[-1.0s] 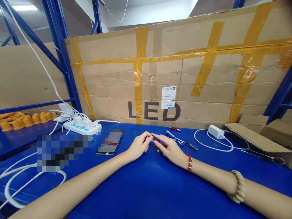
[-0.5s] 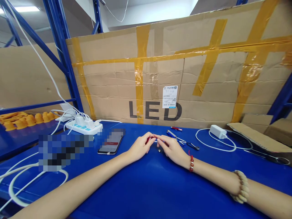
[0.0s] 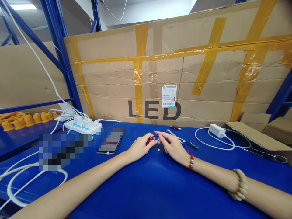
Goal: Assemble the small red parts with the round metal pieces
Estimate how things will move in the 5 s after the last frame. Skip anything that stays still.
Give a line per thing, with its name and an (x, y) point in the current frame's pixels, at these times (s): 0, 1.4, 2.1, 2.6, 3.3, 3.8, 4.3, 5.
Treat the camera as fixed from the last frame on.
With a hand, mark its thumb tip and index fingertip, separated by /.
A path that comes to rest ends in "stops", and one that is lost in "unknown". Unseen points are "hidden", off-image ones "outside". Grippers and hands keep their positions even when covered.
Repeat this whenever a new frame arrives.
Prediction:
right hand: (159, 136)/(154, 132) (154, 143)/(157, 149) (157, 140)/(152, 138) (158, 137)/(152, 134) (159, 138)/(152, 133) (158, 138)/(152, 134) stops

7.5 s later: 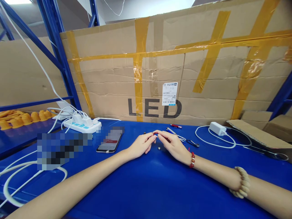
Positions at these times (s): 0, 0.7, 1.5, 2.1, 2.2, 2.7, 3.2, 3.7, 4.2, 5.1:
right hand: (159, 135)/(151, 132) (157, 139)/(152, 131) (156, 139)/(151, 132) (157, 139)/(153, 142) (157, 139)/(153, 141) (157, 137)/(153, 137) (156, 139)/(152, 138) (157, 139)/(152, 139) (157, 138)/(150, 136) (157, 139)/(155, 142)

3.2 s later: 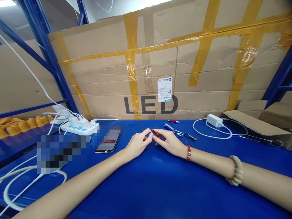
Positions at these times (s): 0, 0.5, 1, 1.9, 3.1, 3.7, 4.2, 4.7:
small red metal tube: (147, 136) (146, 135) (145, 134) (146, 135) (149, 137) (150, 139) (148, 137) (138, 131)
left hand: (152, 135)/(151, 139) (152, 134)/(150, 139) (151, 131)/(148, 139) (151, 133)/(148, 139) (153, 133)/(152, 138) (157, 135)/(156, 138) (154, 130)/(154, 133) (137, 122)/(138, 133)
right hand: (153, 136)/(149, 135) (154, 136)/(149, 136) (154, 135)/(147, 133) (154, 136)/(152, 139) (156, 131)/(153, 133) (156, 132)/(151, 131) (155, 131)/(151, 129) (155, 133)/(151, 131)

